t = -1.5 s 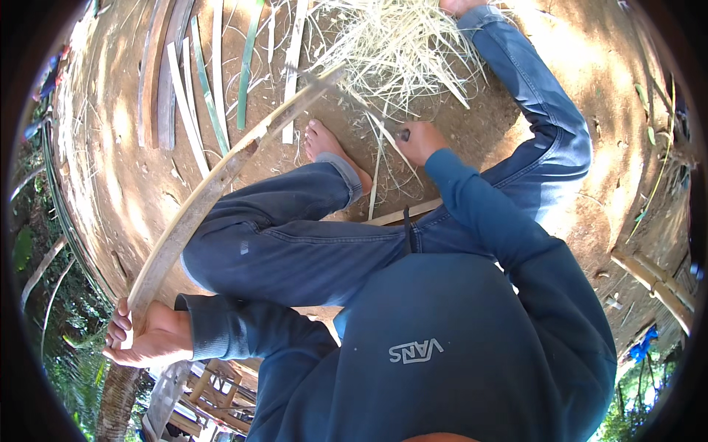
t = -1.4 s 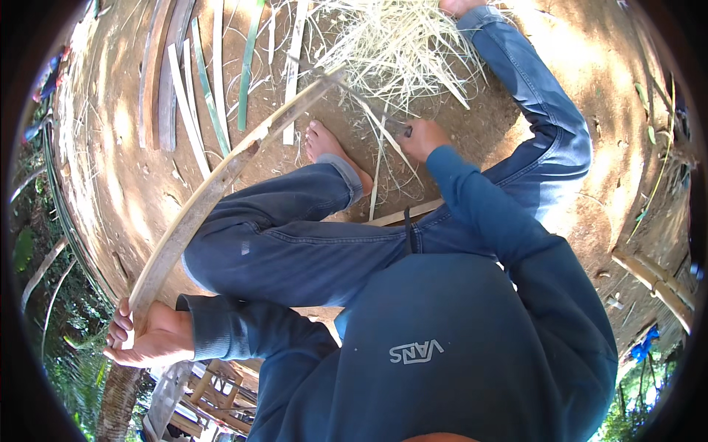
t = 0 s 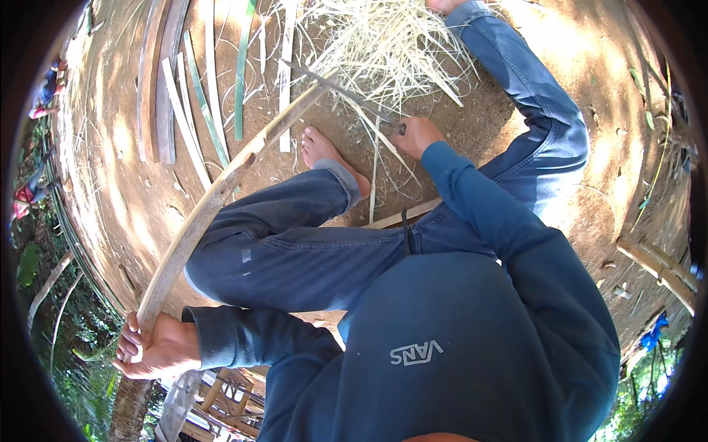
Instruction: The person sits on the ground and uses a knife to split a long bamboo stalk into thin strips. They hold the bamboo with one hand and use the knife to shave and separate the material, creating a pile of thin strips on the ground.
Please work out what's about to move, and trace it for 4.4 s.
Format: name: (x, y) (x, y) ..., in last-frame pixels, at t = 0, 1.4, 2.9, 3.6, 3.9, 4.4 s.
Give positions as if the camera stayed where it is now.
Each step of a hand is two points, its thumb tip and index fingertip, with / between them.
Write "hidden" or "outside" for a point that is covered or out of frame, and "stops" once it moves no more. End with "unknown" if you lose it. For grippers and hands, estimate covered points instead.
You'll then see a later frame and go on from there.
long split bamboo slat: (226, 183) (221, 188) (169, 155) (172, 182) (182, 176) (190, 174)
long machete knife: (347, 95) (324, 107) (362, 119) (244, 150) (274, 122) (265, 137)
left hand: (113, 358)/(130, 357) (120, 363)/(117, 341) (45, 308)/(50, 259) (64, 338)/(80, 311) (67, 336)/(86, 318) (70, 341)/(88, 328)
right hand: (397, 137)/(402, 134) (382, 144)/(389, 142) (370, 150)/(387, 146) (326, 181)/(341, 175) (347, 162)/(361, 162) (354, 160)/(363, 159)

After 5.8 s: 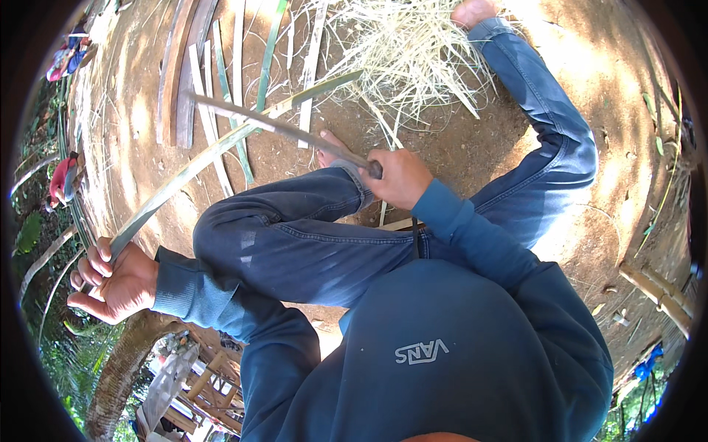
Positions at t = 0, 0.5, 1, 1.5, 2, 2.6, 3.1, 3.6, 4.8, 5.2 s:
long split bamboo slat: (214, 151) (214, 153) (222, 144) (216, 143) (224, 154) (232, 151) (221, 156) (228, 162) (235, 149) (221, 152)
long machete knife: (290, 131) (303, 118) (351, 94) (388, 92) (306, 140) (353, 105) (391, 96) (308, 129) (398, 100) (391, 109)
left hand: (73, 303)/(82, 284) (72, 307)/(81, 288) (72, 304)/(80, 286) (71, 292)/(79, 273) (82, 315)/(90, 300) (84, 322)/(91, 307) (88, 308)/(87, 284) (92, 335)/(97, 296) (83, 309)/(93, 284) (56, 296)/(78, 263)
right hand: (368, 173)/(377, 168) (375, 166)/(383, 163) (399, 140)/(405, 139) (420, 132)/(428, 135) (382, 175)/(392, 173) (409, 148)/(416, 147) (425, 138)/(433, 140) (377, 177)/(388, 175) (429, 142)/(436, 141) (418, 147)/(427, 148)

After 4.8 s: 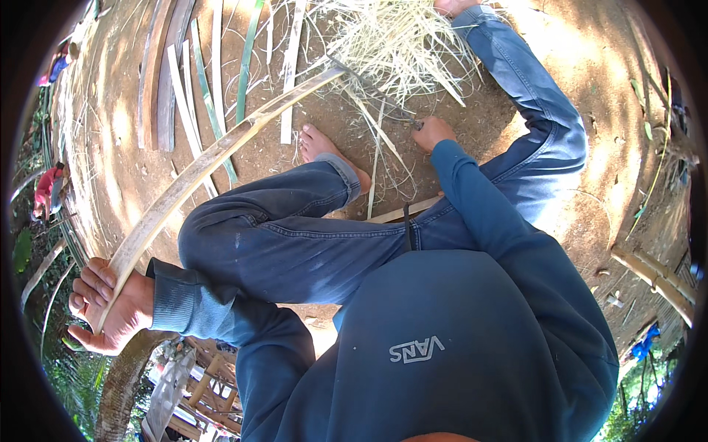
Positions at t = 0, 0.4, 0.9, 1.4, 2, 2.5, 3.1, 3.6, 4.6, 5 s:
long split bamboo slat: (212, 157) (199, 161) (193, 172) (197, 165) (193, 150) (199, 149) (192, 154) (197, 146) (236, 126) (240, 125)
long machete knife: (376, 93) (370, 103) (289, 127) (358, 109) (262, 135) (346, 85) (276, 130) (370, 94) (320, 92) (341, 81)
left hand: (78, 339)/(84, 312) (51, 329)/(67, 292) (58, 344)/(75, 313) (53, 334)/(73, 311) (53, 316)/(66, 285) (55, 316)/(69, 294) (55, 301)/(68, 291) (55, 294)/(69, 285) (154, 249)/(153, 228) (159, 255)/(158, 237)
right hand: (410, 133)/(417, 132) (400, 139)/(409, 139) (362, 166)/(371, 164) (394, 145)/(400, 140) (353, 164)/(362, 160) (393, 135)/(398, 131) (370, 155)/(380, 152) (405, 133)/(412, 131) (389, 137)/(396, 133) (410, 122)/(414, 117)

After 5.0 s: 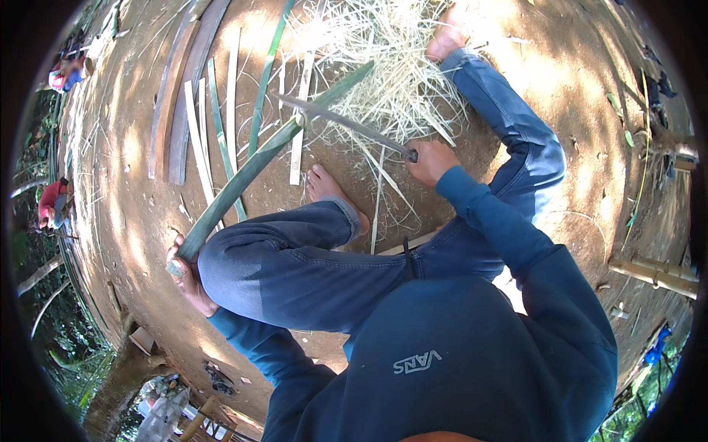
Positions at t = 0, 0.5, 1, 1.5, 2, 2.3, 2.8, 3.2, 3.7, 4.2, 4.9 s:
long split bamboo slat: (263, 155) (266, 146) (267, 136) (264, 129) (268, 126) (265, 123) (261, 119) (259, 121) (263, 121) (267, 127) (269, 131)
long machete knife: (351, 124) (389, 92) (407, 93) (368, 103) (398, 102) (408, 96) (354, 101) (373, 101) (402, 94) (364, 116) (395, 109)
left hand: (174, 263)/(175, 247) (166, 261)/(168, 247) (156, 256)/(155, 241) (145, 249)/(143, 232) (144, 245)/(143, 232) (137, 241)/(136, 225) (131, 232)/(129, 212) (130, 232)/(129, 214) (117, 224)/(129, 212) (123, 234)/(137, 231) (102, 251)/(120, 225)
right hand: (411, 160)/(414, 157) (429, 137)/(434, 135) (437, 131)/(443, 131) (415, 149)/(419, 146) (432, 146)/(436, 142) (436, 141)/(441, 139) (409, 149)/(414, 148) (425, 141)/(430, 138) (433, 142)/(437, 138) (417, 156)/(420, 153) (428, 153)/(434, 151)

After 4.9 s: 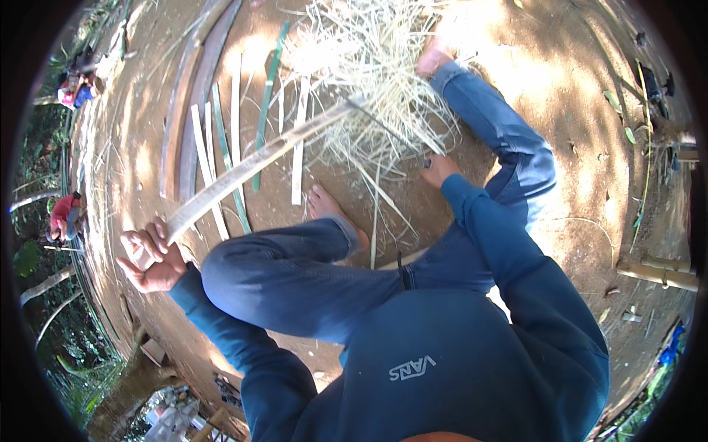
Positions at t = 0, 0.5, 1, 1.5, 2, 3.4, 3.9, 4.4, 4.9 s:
long split bamboo slat: (260, 159) (253, 169) (258, 164) (261, 163) (260, 164) (256, 170) (253, 175) (244, 188) (248, 206)
long machete knife: (386, 128) (306, 173) (347, 144) (371, 131) (390, 125) (379, 131) (389, 129) (274, 191) (267, 195)
left hand: (115, 264)/(130, 242) (118, 261)/(134, 245) (121, 261)/(134, 246) (122, 261)/(133, 248) (121, 266)/(133, 255) (121, 269)/(134, 256) (118, 284)/(131, 266) (112, 299)/(130, 276) (127, 328)/(150, 302)
right hand: (420, 169)/(427, 167) (371, 202)/(381, 199) (397, 183)/(403, 183) (407, 173)/(412, 170) (415, 164)/(421, 162) (416, 170)/(421, 167) (420, 168)/(428, 166) (347, 213)/(359, 208) (346, 212)/(353, 206)

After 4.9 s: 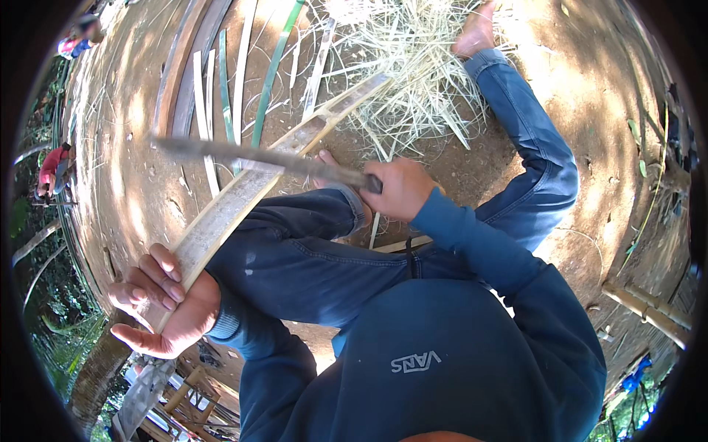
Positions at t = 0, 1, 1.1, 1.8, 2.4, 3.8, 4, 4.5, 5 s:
long split bamboo slat: (259, 179) (302, 160) (315, 145) (296, 145) (279, 151) (261, 170) (263, 166) (264, 168) (261, 175)
long machete knife: (277, 159) (301, 143) (320, 120) (301, 128) (286, 131) (390, 113) (392, 94) (310, 121) (331, 120)
left hand: (114, 333)/(137, 300) (144, 370)/(163, 337) (143, 363)/(161, 332) (126, 314)/(143, 300) (114, 309)/(128, 284) (121, 309)/(137, 292) (120, 310)/(137, 292) (124, 312)/(141, 294) (132, 319)/(149, 304)
right hand: (365, 190)/(374, 185) (386, 181)/(396, 178) (388, 162)/(397, 163) (361, 189)/(366, 167) (336, 204)/(342, 182) (403, 171)/(405, 168) (408, 150)/(418, 153) (372, 157)/(387, 157) (389, 159)/(400, 156)

